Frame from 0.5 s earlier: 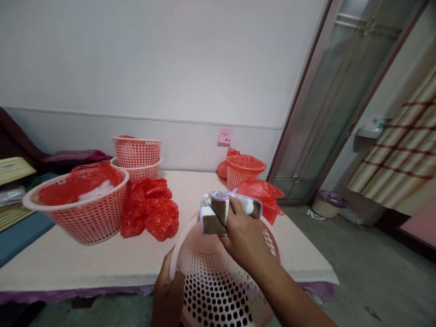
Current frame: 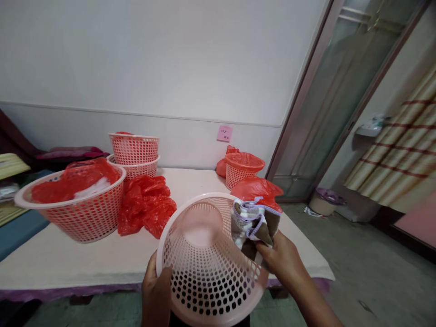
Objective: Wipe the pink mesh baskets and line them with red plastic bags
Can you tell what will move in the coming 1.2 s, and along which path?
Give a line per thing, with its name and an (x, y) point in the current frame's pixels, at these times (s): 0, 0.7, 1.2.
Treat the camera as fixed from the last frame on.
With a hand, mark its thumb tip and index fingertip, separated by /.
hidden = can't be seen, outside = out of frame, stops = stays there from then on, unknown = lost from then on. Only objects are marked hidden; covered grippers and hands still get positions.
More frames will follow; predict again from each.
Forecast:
empty pink mesh basket: (210, 254) (207, 259) (203, 261)
white and brown cloth with purple trim: (253, 224) (243, 213) (212, 214)
left hand: (175, 262)/(171, 246) (177, 241)/(180, 226) (174, 247)/(176, 229)
right hand: (260, 240)/(256, 231) (250, 222)/(244, 207) (221, 231)/(210, 204)

